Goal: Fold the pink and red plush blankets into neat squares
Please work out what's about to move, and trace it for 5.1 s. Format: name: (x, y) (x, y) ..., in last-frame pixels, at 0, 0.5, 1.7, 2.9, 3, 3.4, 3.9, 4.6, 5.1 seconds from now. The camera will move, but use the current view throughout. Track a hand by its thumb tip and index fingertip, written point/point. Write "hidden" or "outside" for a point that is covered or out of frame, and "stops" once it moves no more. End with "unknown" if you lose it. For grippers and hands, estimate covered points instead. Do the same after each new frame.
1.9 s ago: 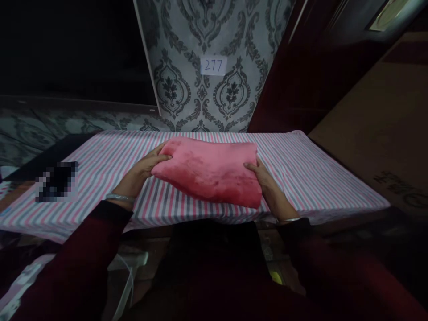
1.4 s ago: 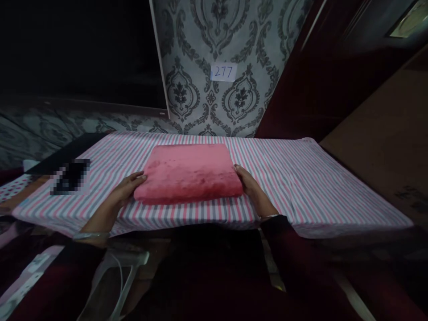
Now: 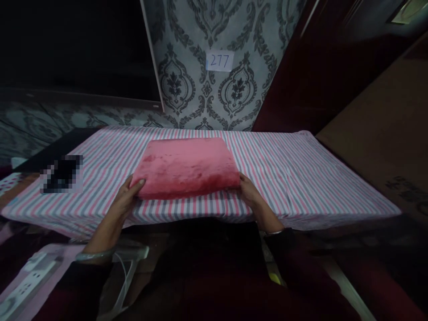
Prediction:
pink-red plush blanket: (187, 168) (184, 168) (186, 168) (188, 171) (188, 171) (189, 172) (190, 177) (187, 172) (189, 173)
left hand: (149, 180)/(145, 173) (208, 192)/(216, 169) (212, 192)/(222, 174) (142, 173)/(137, 167) (142, 163)/(134, 154) (180, 153)/(173, 143) (169, 150)/(164, 145) (177, 148)/(178, 140) (196, 155)/(200, 148)
right hand: (230, 180)/(228, 172) (226, 187)/(229, 184) (229, 186)/(228, 186) (234, 170)/(236, 163) (227, 160)/(232, 152) (194, 150)/(199, 142) (204, 148)/(204, 145) (190, 161)/(186, 154) (186, 185)/(176, 175)

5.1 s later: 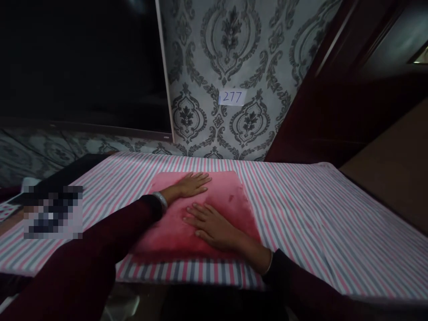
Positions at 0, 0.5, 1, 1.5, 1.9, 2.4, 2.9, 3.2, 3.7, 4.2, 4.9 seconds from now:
left hand: (206, 190)/(211, 180) (203, 175)/(206, 173) (232, 201)/(239, 191) (232, 183)/(236, 178) (228, 174)/(230, 170) (194, 195)/(202, 187) (185, 185)/(191, 178) (181, 174)/(185, 173) (172, 199)/(181, 190) (172, 210)/(180, 196) (150, 225)/(146, 210)
right hand: (193, 235)/(182, 219) (192, 234)/(182, 217) (209, 244)/(200, 224) (210, 246)/(199, 224) (210, 246)/(200, 224) (165, 266)/(151, 246) (162, 266)/(148, 245) (162, 265)/(148, 245) (140, 286)/(125, 258) (141, 284)/(127, 262) (251, 228)/(252, 213)

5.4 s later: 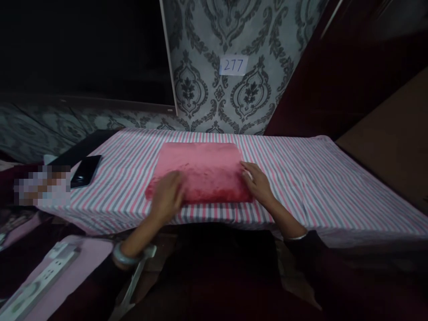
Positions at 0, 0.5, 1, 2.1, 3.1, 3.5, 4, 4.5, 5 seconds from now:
pink-red plush blanket: (199, 172) (199, 174) (197, 176) (194, 176) (200, 176) (199, 179) (198, 177) (199, 181) (196, 175)
left hand: (183, 191)/(183, 176) (223, 213)/(225, 195) (224, 211)/(225, 196) (243, 213)/(245, 192) (205, 210)/(209, 190) (208, 210)/(209, 189) (191, 202)/(189, 183) (189, 203)/(182, 185) (188, 203)/(181, 185)
right hand: (240, 173)/(236, 164) (202, 169)/(194, 158) (205, 156)/(200, 148) (221, 149)/(217, 146) (182, 168)/(176, 158) (184, 154)/(182, 148) (169, 163)/(164, 154) (165, 157)/(162, 153) (166, 148)/(165, 143)

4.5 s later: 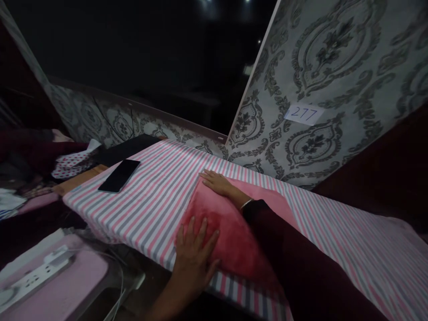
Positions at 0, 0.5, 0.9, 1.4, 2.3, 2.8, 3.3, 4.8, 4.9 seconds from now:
pink-red plush blanket: (237, 229) (236, 220) (243, 223) (242, 221) (265, 228) (243, 233) (226, 234) (241, 248) (242, 249)
left hand: (221, 259)/(219, 230) (220, 257)/(219, 230) (212, 232)/(217, 211) (218, 230)/(217, 209) (198, 207)/(205, 188) (214, 155)/(208, 153) (206, 176)/(199, 177) (244, 273)/(255, 242) (238, 270)/(248, 241)
right hand: (202, 181)/(199, 174) (207, 172)/(205, 165) (247, 234)/(242, 211) (259, 243)/(258, 222) (339, 262)/(328, 235) (327, 189)/(314, 188) (275, 200)/(273, 193) (233, 198)/(228, 184) (227, 200)/(219, 187)

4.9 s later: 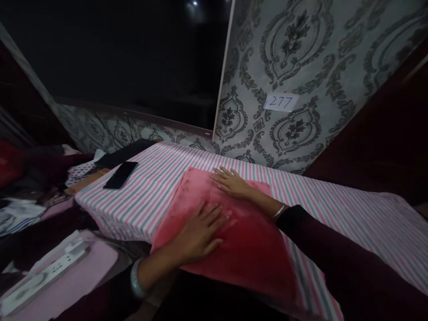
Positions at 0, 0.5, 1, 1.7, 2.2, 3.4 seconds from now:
pink-red plush blanket: (226, 226) (219, 221) (219, 223) (217, 221) (220, 220) (221, 217)
left hand: (220, 242)/(229, 218) (206, 245)/(212, 216) (206, 242)/(211, 216) (259, 209)/(266, 199) (260, 187)/(258, 181) (195, 178)/(187, 180)
right hand: (214, 188)/(207, 177) (189, 184)/(184, 175) (192, 174)/(190, 165) (237, 246)/(231, 223) (238, 246)/(232, 221) (262, 207)/(264, 197)

